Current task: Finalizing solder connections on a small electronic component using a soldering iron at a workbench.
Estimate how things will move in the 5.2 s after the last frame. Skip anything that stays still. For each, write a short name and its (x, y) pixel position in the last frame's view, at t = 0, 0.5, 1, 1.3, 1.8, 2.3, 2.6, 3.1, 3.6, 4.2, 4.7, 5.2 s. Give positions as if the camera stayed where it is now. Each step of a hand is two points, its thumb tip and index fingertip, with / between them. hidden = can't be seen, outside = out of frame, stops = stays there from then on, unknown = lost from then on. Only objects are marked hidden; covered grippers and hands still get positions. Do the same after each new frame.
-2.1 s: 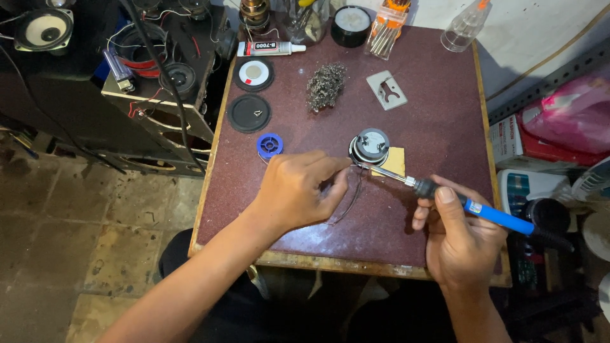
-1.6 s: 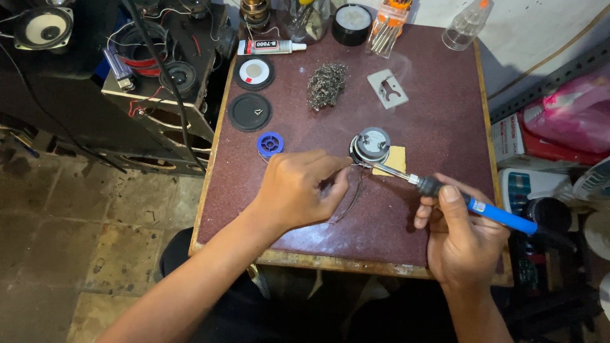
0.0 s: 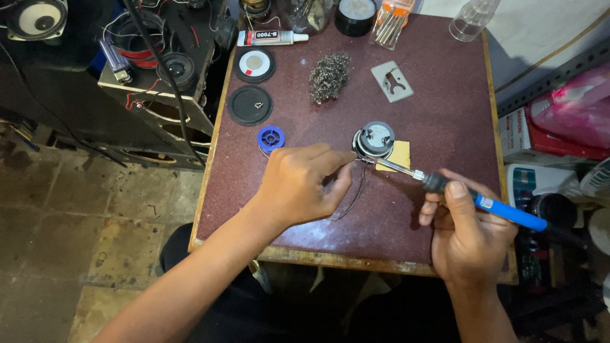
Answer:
blue spool of solder wire: (271, 138) (271, 138) (271, 138) (271, 138) (275, 142) (277, 147) stops
left hand: (348, 164)/(353, 160) (349, 164)/(353, 160) (349, 165)/(354, 158) (342, 166)/(326, 175) (343, 172)/(345, 164) (346, 169)/(349, 171) stops
right hand: (451, 183)/(442, 172) (452, 183)/(442, 173) (450, 184)/(442, 172) (459, 184)/(449, 172) (465, 185)/(454, 173) (464, 185)/(452, 173) (453, 189)/(446, 173) (450, 189)/(445, 173) stops

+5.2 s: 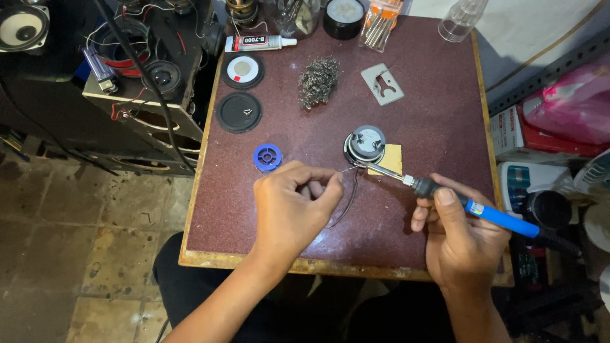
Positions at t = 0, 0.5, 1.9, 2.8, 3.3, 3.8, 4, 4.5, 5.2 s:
blue soldering iron: (447, 196) (446, 196) (446, 197) (451, 196) (459, 204) (460, 212) (453, 216) (451, 215) (447, 213)
blue spool of solder wire: (267, 157) (268, 157) (268, 157) (268, 157) (269, 158) (271, 160) (272, 163) (274, 163) (277, 166)
right hand: (441, 191)/(434, 177) (440, 192)/(433, 178) (438, 192)/(431, 178) (445, 192)/(438, 177) (454, 199)/(445, 184) (451, 206)/(448, 192) (443, 211)/(440, 196) (439, 210)/(437, 194) (437, 208)/(436, 193)

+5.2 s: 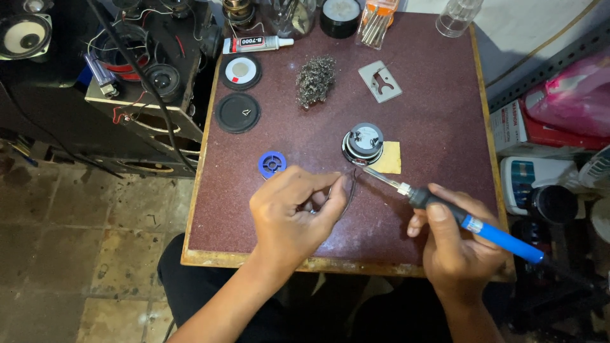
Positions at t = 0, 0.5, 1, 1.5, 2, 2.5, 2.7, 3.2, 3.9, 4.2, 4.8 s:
blue soldering iron: (446, 210) (467, 201) (470, 199) (472, 199) (471, 200) (470, 200) (472, 199) (471, 199) (472, 181) (464, 182) (487, 185)
blue spool of solder wire: (273, 165) (262, 155) (251, 140) (247, 144) stops
left hand: (344, 176)/(342, 182) (319, 168)/(320, 168) (319, 163)/(315, 148) (334, 181)/(335, 170) (315, 154)/(320, 137) (349, 177)/(354, 176) (353, 175)/(357, 179) (344, 180)/(349, 185) (348, 174)/(352, 180) (348, 174)/(353, 179) (352, 183)/(353, 174)
right hand: (436, 205)/(435, 189) (464, 195)/(456, 179) (467, 195)/(461, 177) (468, 194)/(459, 177) (469, 195)/(459, 176) (468, 193)/(461, 177) (468, 192)/(461, 176) (469, 192)/(462, 177) (463, 177)/(456, 163) (451, 179)/(447, 164) (485, 181)/(476, 164)

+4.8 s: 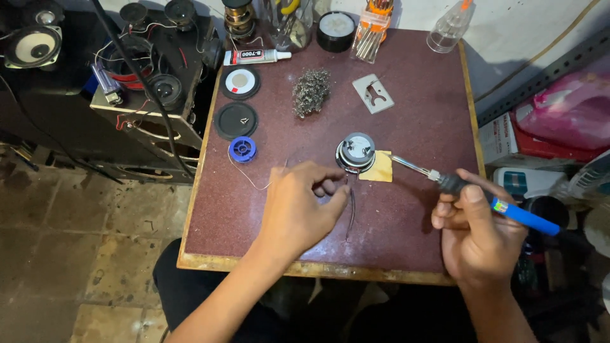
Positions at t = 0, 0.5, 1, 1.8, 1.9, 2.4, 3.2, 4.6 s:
thin dark lead wire: (353, 208) (353, 208) (351, 209) (363, 214) (364, 214) (363, 215) (348, 186) hidden
left hand: (344, 190)/(345, 181) (347, 175)/(347, 180) (348, 175)/(346, 183) (352, 194)/(353, 193) (354, 195)/(353, 198) (357, 189)/(345, 207) (341, 188)/(340, 188) (343, 179)/(344, 185)

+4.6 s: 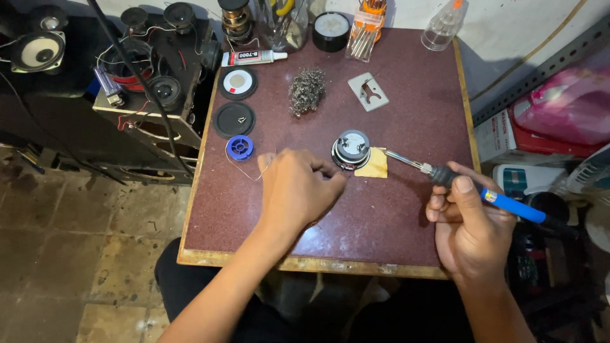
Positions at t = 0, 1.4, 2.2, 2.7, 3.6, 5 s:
blue soldering iron: (463, 184) (449, 167) (465, 167) (475, 167) (474, 169) (481, 169)
small round speaker: (351, 150) (349, 147) (336, 150) (334, 152) (337, 150) hidden
yellow square sponge: (373, 163) (373, 163) (373, 163) (386, 148) (406, 149) (406, 149)
left hand: (339, 174)/(339, 180) (362, 162)/(330, 147) (349, 163)/(321, 150) (427, 210)/(397, 158) (349, 164)/(336, 135) (366, 169)/(380, 160)
right hand: (459, 178)/(452, 166) (443, 165)/(443, 144) (455, 163)/(461, 139) (467, 161)/(472, 139) (465, 167)/(474, 140) (474, 163)/(480, 141)

